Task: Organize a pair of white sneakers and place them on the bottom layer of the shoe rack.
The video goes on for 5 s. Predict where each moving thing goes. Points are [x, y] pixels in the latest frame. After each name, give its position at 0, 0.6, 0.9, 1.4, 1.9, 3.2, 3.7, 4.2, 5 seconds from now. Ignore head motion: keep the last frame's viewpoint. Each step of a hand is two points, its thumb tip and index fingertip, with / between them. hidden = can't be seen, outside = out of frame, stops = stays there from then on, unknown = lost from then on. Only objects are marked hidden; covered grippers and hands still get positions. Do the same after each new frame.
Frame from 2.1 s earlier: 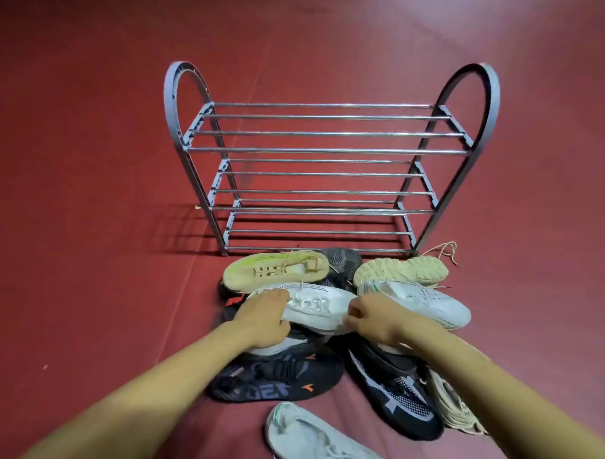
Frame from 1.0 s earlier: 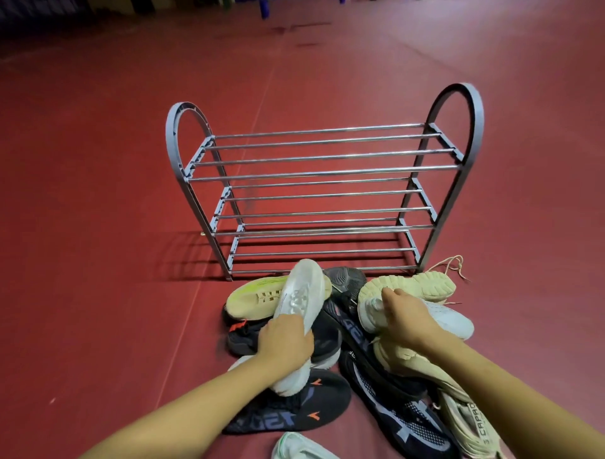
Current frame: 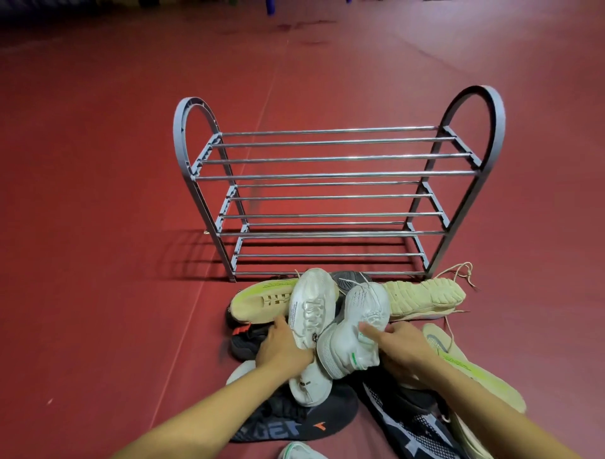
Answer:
white sneaker with black logo: [312, 331] [304, 327] [306, 325] [301, 330] [341, 303] [302, 331] [321, 347] [323, 336] [321, 336]
white sneaker with green heel mark: [355, 327] [356, 324] [352, 325] [346, 326] [373, 359] [356, 305] [359, 287] [396, 314] [376, 306]
left hand: [316, 347]/[288, 328] [300, 325]/[296, 325] [301, 324]/[297, 325] [291, 339]/[288, 342] [322, 309]/[322, 303] [281, 335]/[280, 331] [308, 328]/[304, 332] [297, 339]/[293, 349] [328, 349]/[295, 338]
right hand: [360, 327]/[372, 345] [377, 333]/[380, 335] [368, 334]/[367, 332] [359, 327]/[366, 329] [348, 313]/[362, 294] [376, 321]/[383, 325] [381, 305]/[388, 310] [415, 323]/[426, 330] [398, 320]/[408, 326]

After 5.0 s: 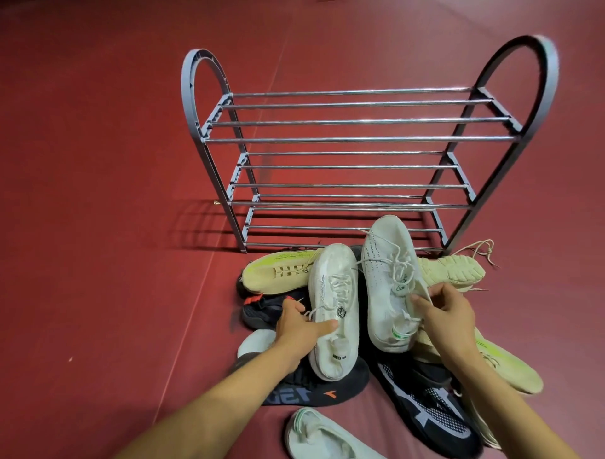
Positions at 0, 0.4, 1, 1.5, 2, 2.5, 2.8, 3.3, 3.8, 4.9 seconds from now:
white sneaker with black logo: [334, 310] [338, 355] [340, 312] [358, 300] [355, 303] [352, 303] [352, 304] [354, 306] [356, 307] [366, 303]
white sneaker with green heel mark: [392, 282] [319, 284] [294, 310] [308, 302] [304, 305] [300, 306] [303, 307] [302, 308] [301, 311] [310, 308]
left hand: [339, 323]/[306, 312] [319, 281]/[311, 275] [295, 318]/[292, 298] [306, 310]/[302, 287] [301, 316]/[296, 293] [301, 315]/[293, 295] [302, 332]/[294, 301] [284, 311]/[286, 293] [285, 312]/[287, 292] [297, 320]/[288, 296]
right hand: [414, 298]/[425, 304] [337, 292]/[342, 297] [358, 335]/[359, 329] [380, 328]/[374, 315] [378, 331]/[370, 313] [374, 320]/[382, 313] [362, 321]/[382, 303] [374, 327]/[382, 305] [380, 327]/[378, 317] [394, 330]/[384, 319]

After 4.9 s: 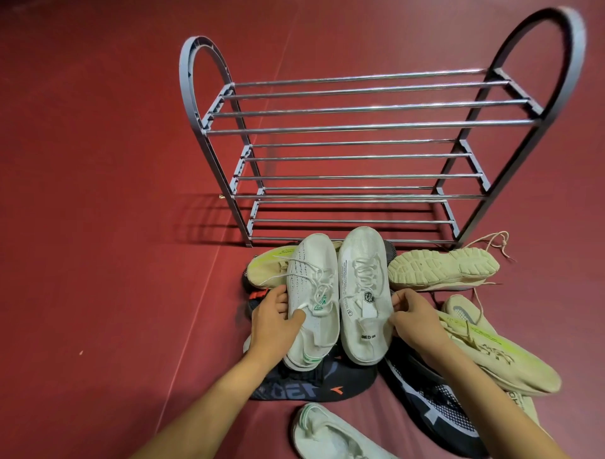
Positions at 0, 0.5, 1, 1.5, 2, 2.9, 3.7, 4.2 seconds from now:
white sneaker with black logo: [365, 294] [367, 252] [367, 252] [367, 252] [367, 252] [367, 252] [371, 286] [441, 296]
white sneaker with green heel mark: [312, 300] [311, 306] [322, 320] [314, 308] [308, 326] [289, 287] [290, 274] [296, 293]
white sneaker with green heel mark: [342, 440] [342, 440] [342, 440] [383, 374] [348, 304] [358, 292] [336, 299] [369, 313]
left hand: [300, 313]/[291, 288] [293, 316]/[289, 293] [297, 317]/[295, 302] [295, 315]/[293, 305] [301, 314]/[295, 302] [273, 298]/[273, 281] [316, 300]/[308, 313] [341, 317]/[309, 312]
right hand: [399, 323]/[389, 311] [500, 327]/[490, 294] [380, 442]/[382, 402] [408, 323]/[424, 343] [357, 352]/[359, 364] [359, 296]/[381, 301] [386, 299]/[392, 312] [468, 303]/[473, 311]

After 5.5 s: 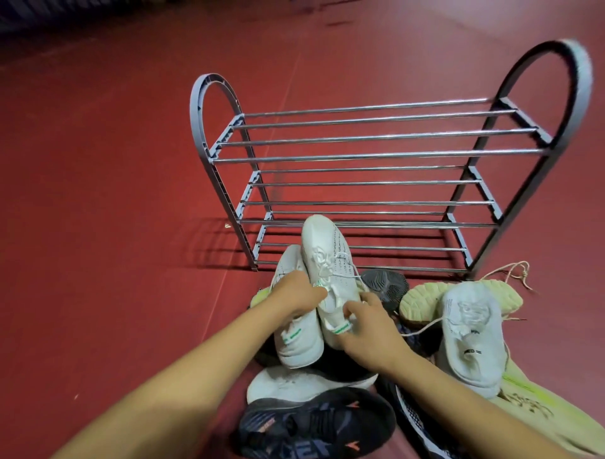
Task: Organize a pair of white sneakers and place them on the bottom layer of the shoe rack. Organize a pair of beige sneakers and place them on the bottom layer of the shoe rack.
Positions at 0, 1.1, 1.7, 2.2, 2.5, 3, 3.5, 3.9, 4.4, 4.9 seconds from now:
white sneaker with green heel mark: [294, 308] [303, 238] [298, 212] [293, 226] [293, 226] [291, 234] [281, 234] [273, 236] [273, 247] [273, 247]
white sneaker with green heel mark: [331, 276] [339, 236] [329, 213] [321, 220] [321, 220] [321, 220] [327, 233] [305, 237] [307, 242] [307, 242]
beige sneaker with lime stripe: [262, 297] [262, 297] [262, 297] [308, 253] [311, 282] [311, 283] [316, 324] [316, 324] [321, 327] [328, 323]
left hand: [324, 290]/[313, 296] [285, 251]/[276, 252] [280, 243]/[276, 245] [255, 251]/[255, 252] [252, 263]/[255, 262] [298, 270]/[291, 277] [291, 272]/[282, 259] [276, 275]/[276, 262] [304, 338]/[314, 296] [317, 306]/[339, 307]
right hand: [328, 334]/[344, 325] [331, 247]/[347, 258] [324, 240]/[333, 230] [343, 286]/[347, 267] [360, 312]/[348, 298] [349, 252]/[336, 274] [319, 284]/[334, 268] [295, 283]/[305, 261] [374, 307]/[377, 308] [480, 334]/[482, 333]

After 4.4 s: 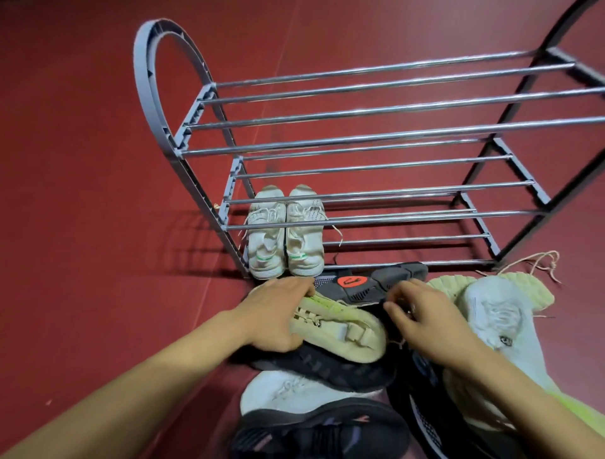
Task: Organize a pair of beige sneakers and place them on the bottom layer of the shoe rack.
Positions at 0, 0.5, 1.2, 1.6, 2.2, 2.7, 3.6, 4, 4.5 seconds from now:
beige sneaker with lime stripe: [323, 325] [332, 325] [347, 318] [345, 318] [355, 329] [345, 316] [344, 314] [337, 307] [334, 309]
beige sneaker with lime stripe: [477, 402] [477, 402] [477, 402] [477, 402] [477, 402] [477, 402] [510, 410] [533, 412] [487, 380]
chunky beige sneaker with pink stripe: [468, 289] [468, 289] [483, 298] [470, 286] [397, 301] [422, 288] [409, 301] stops
left hand: [304, 342]/[315, 292] [321, 309]/[347, 309] [351, 330]/[390, 316] [352, 331]/[382, 317] [373, 320]/[383, 312] [369, 289]/[392, 285] [398, 341]/[399, 329] [413, 362]/[385, 350] unknown
right hand: [388, 308]/[392, 309] [521, 347]/[526, 348] [447, 304]/[427, 265] [455, 296]/[455, 280] [435, 282]/[432, 260] [415, 358]/[439, 303] [489, 385]/[515, 399] [513, 439]/[523, 421] unknown

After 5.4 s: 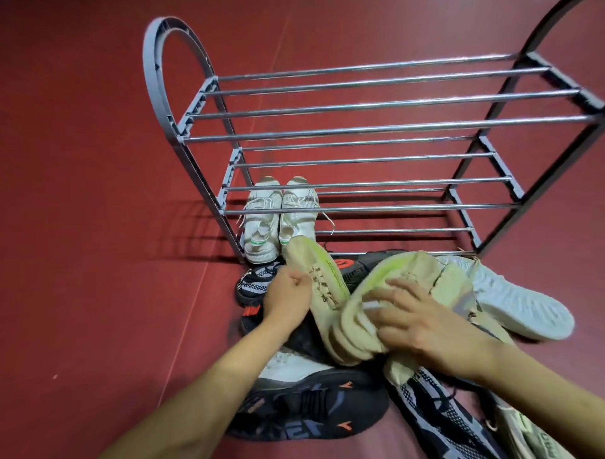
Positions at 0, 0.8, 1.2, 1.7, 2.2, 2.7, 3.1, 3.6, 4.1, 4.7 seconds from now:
beige sneaker with lime stripe: [320, 292] [307, 268] [351, 291] [435, 330] [421, 317] [403, 292] [449, 248] [451, 265] [453, 282] [435, 211]
beige sneaker with lime stripe: [392, 303] [393, 289] [389, 352] [395, 312] [387, 298] [392, 274] [404, 259] [388, 260] [401, 257] [391, 224]
left hand: [308, 276]/[304, 280] [299, 262]/[299, 277] [342, 282]/[337, 290] [392, 304]/[341, 288] [363, 318]/[351, 333] [354, 287]/[352, 306] [358, 276]/[350, 295] [340, 268]/[331, 286] [344, 263]/[345, 288] [328, 227]/[332, 252]
right hand: [385, 334]/[387, 339] [401, 317]/[411, 316] [374, 306]/[370, 326] [428, 347]/[440, 330] [454, 377]/[456, 390] [393, 318]/[377, 335] [462, 267]/[459, 289] unknown

